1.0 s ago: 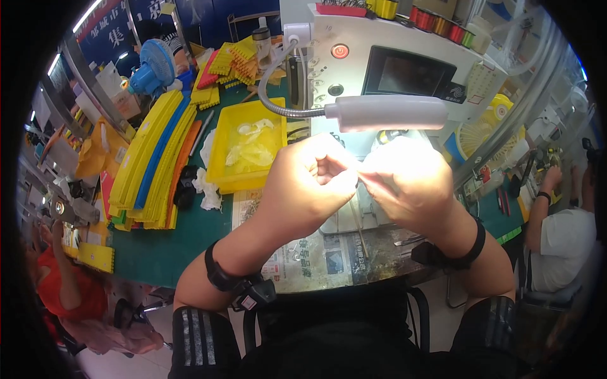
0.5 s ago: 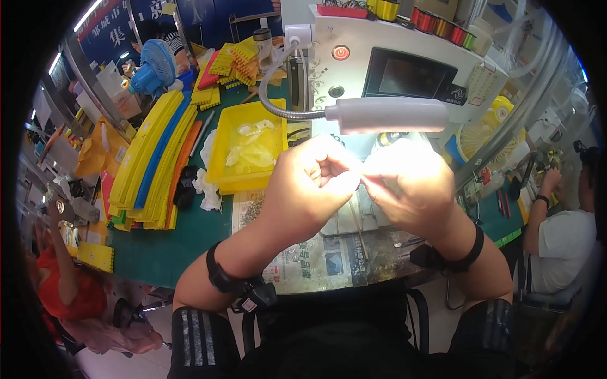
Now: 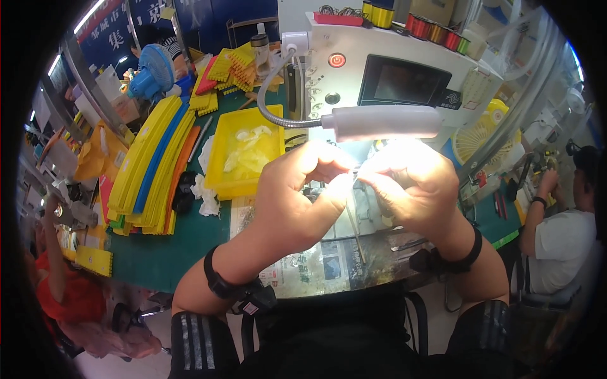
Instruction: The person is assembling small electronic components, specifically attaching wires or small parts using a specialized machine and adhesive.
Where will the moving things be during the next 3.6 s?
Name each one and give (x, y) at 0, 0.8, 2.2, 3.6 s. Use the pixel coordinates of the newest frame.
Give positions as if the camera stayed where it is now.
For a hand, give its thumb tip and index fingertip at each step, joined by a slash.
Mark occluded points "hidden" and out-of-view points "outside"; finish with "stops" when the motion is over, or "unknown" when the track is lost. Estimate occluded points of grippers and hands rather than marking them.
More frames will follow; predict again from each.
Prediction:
right hand: (364, 180)/(369, 169) (388, 164)/(388, 150) (369, 179)/(375, 162) (367, 180)/(374, 162)

